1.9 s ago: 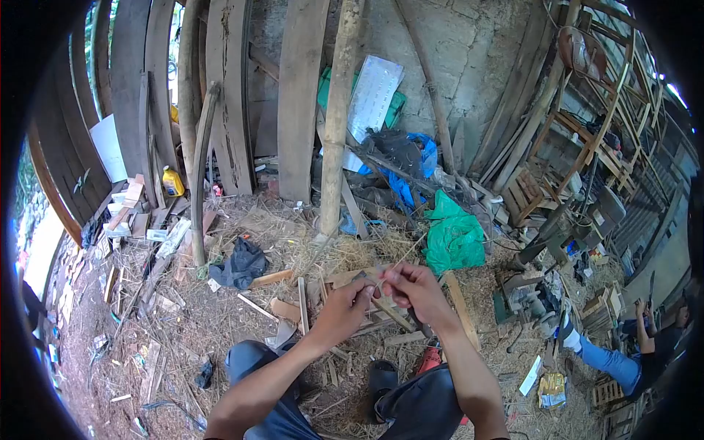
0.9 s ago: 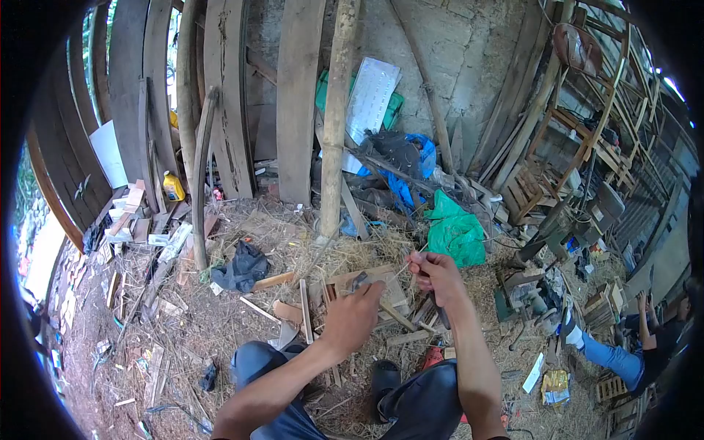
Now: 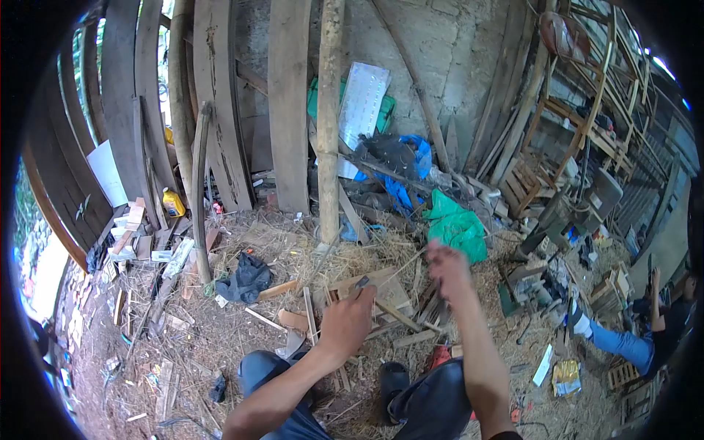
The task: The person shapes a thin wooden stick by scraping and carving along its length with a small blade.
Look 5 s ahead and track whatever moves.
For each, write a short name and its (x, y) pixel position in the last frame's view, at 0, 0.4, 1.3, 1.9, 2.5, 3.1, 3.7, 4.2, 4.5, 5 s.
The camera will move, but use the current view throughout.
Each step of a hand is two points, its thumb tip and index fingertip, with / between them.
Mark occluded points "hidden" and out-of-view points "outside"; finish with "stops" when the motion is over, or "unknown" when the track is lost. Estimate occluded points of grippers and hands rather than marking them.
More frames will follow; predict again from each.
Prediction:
thin wooden stick: (403, 267) (395, 269) (394, 275) (396, 273) (385, 264) (360, 260) (328, 291) (335, 287) (376, 275) (383, 279)
small knife with dark handle: (439, 288) (412, 303) (411, 301) (424, 293) (427, 280) (408, 270) (394, 284) (394, 279) (395, 289) (404, 283)
left hand: (368, 304)/(370, 293) (367, 292)/(369, 290) (374, 293)/(377, 292) (372, 293)/(374, 295) (368, 291)/(372, 295) (367, 279)/(367, 278) (331, 252)/(332, 252) (328, 252)/(332, 250) (370, 279)/(373, 277) (377, 287)/(378, 286)
right hand: (430, 248)/(427, 257) (397, 267)/(389, 267) (389, 270)/(384, 278) (416, 250)/(408, 258) (411, 267)/(416, 257) (395, 273)/(394, 273) (379, 294)/(383, 289) (381, 274)/(371, 275) (386, 268)/(374, 268) (398, 261)/(390, 263)

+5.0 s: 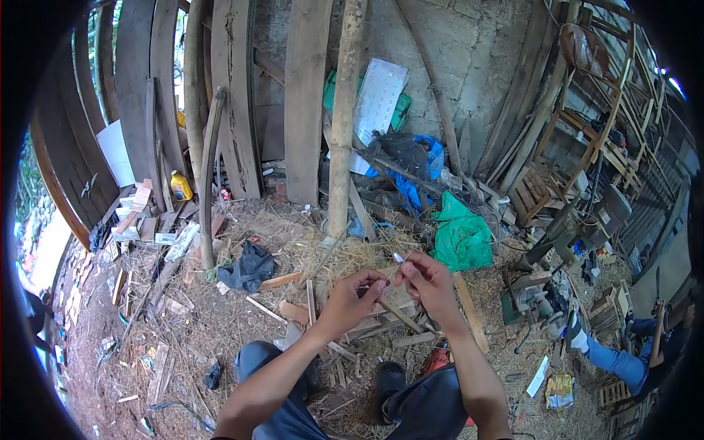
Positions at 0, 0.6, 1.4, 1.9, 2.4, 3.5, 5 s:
thin wooden stick: (393, 278) (396, 274) (402, 275) (404, 268) (398, 274) (395, 268) (393, 277)
small knife with dark handle: (414, 284) (450, 287) (428, 286) (440, 278) (422, 291) (441, 279) (414, 293)
right hand: (410, 261)/(401, 262) (449, 248)/(441, 248) (416, 257)/(413, 266) (435, 249)/(427, 253) (412, 262)/(405, 266) (442, 250)/(435, 250) (403, 265)/(394, 269)

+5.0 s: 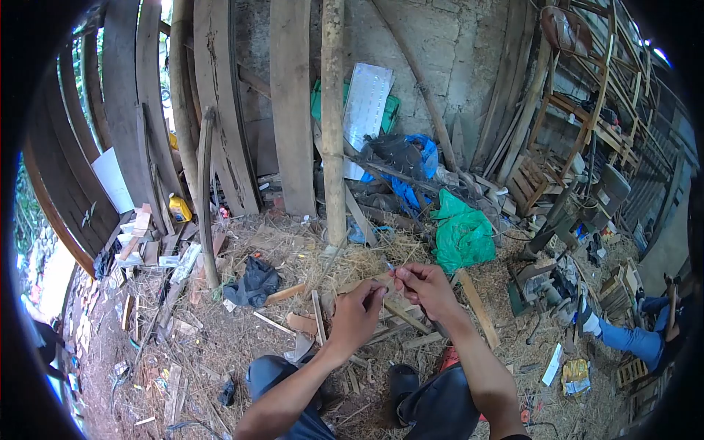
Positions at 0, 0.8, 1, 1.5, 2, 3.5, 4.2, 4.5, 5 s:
small knife with dark handle: (414, 297) (412, 304) (410, 298) (436, 281) (416, 296) (430, 294) (426, 298) (424, 298) (429, 302)
right hand: (401, 270)/(392, 275) (395, 275)/(384, 273) (393, 273)/(384, 278) (432, 249)/(420, 252) (399, 269)/(391, 273) (417, 258)/(407, 265) (415, 258)/(405, 255) (405, 263)/(397, 268) (406, 270)/(397, 277)

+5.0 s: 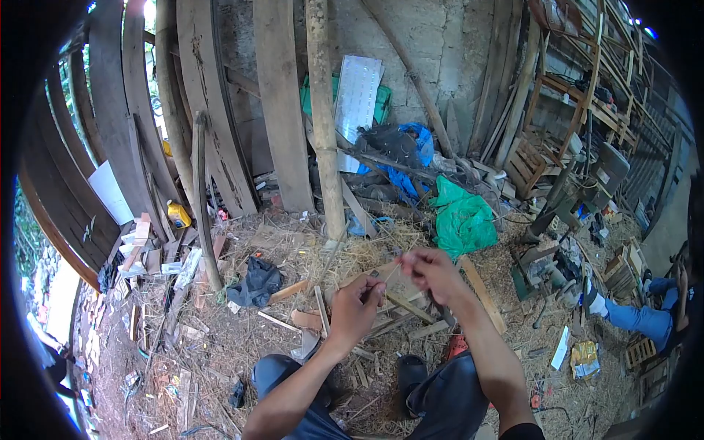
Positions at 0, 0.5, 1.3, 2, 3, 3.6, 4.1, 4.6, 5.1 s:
thin wooden stick: (392, 274) (389, 276) (374, 264) (356, 209) (358, 195) (398, 242) (408, 229) (414, 250) (411, 243)
small knife with dark handle: (429, 291) (424, 290) (440, 256) (414, 282) (408, 276) (406, 285) (407, 285) (434, 278) (411, 286)
left hand: (381, 286)/(381, 286) (381, 288)/(380, 291) (363, 284)/(361, 282) (367, 267)/(364, 259) (352, 263)/(348, 256) (375, 276)/(375, 266) (375, 283)/(375, 275) (375, 291)/(376, 284) (369, 287)/(373, 280)
right hand: (403, 261)/(395, 268) (402, 257)/(395, 264) (422, 243)/(420, 240) (389, 269)/(386, 269) (409, 247)/(401, 240) (393, 261)/(389, 257) (388, 267)/(383, 270) (422, 243)/(417, 249) (394, 265)/(392, 269)

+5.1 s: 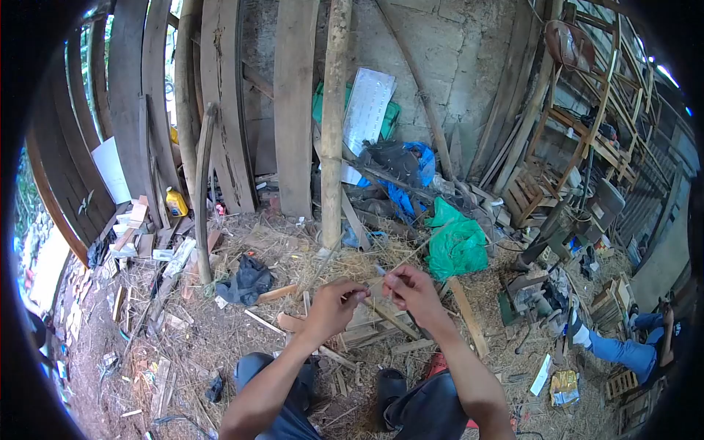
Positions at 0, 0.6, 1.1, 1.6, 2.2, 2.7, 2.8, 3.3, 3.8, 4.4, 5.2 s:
thin wooden stick: (407, 258) (395, 275) (406, 267) (408, 262) (400, 273) (400, 277) (394, 278) (405, 264) (402, 255) stops
small knife with dark handle: (403, 299) (417, 304) (423, 298) (413, 302) (437, 293) (446, 293) (453, 288) (427, 289) (395, 296) (399, 296) (404, 298)
left hand: (362, 296)/(367, 290) (362, 301)/(365, 298) (361, 300)/(365, 296) (365, 300)/(369, 296) (358, 303)/(364, 299) (354, 304)/(358, 300) (348, 302)/(352, 298) (358, 302)/(363, 298) (359, 299)/(364, 295) (364, 298)/(369, 292) (358, 307)/(365, 297)
right hand: (389, 277)/(387, 281) (403, 268)/(399, 269) (416, 259)/(409, 264) (398, 270)/(393, 275) (435, 254)/(428, 259) (443, 252)/(438, 256) (453, 251)/(448, 255) (423, 256)/(417, 252) (380, 280)/(374, 284) (388, 274)/(383, 281) (393, 272)/(385, 276)

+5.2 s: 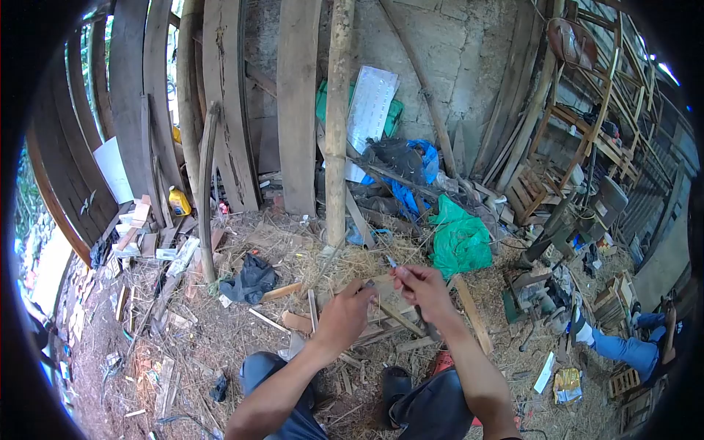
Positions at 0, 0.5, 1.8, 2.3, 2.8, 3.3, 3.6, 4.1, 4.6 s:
thin wooden stick: (414, 254) (410, 268) (416, 267) (413, 274) (400, 285) (399, 275) (394, 281) (393, 280) (403, 278)
small knife with dark handle: (411, 295) (428, 298) (419, 296) (450, 286) (412, 293) (434, 287) (418, 295) (416, 299) (434, 291)
left hand: (366, 305)/(373, 295) (360, 306)/(371, 298) (373, 304)/(378, 299) (365, 304)/(373, 299) (385, 299)/(385, 294) (379, 295)/(380, 294) (382, 296)/(384, 297) (380, 295)/(384, 302) (387, 293)/(388, 296)
right hand: (400, 270)/(393, 273) (422, 261)/(413, 264) (404, 275)/(397, 279) (446, 249)/(440, 254) (399, 270)/(392, 273) (431, 255)/(422, 257) (406, 270)/(396, 274) (406, 270)/(396, 269) (430, 250)/(421, 253)

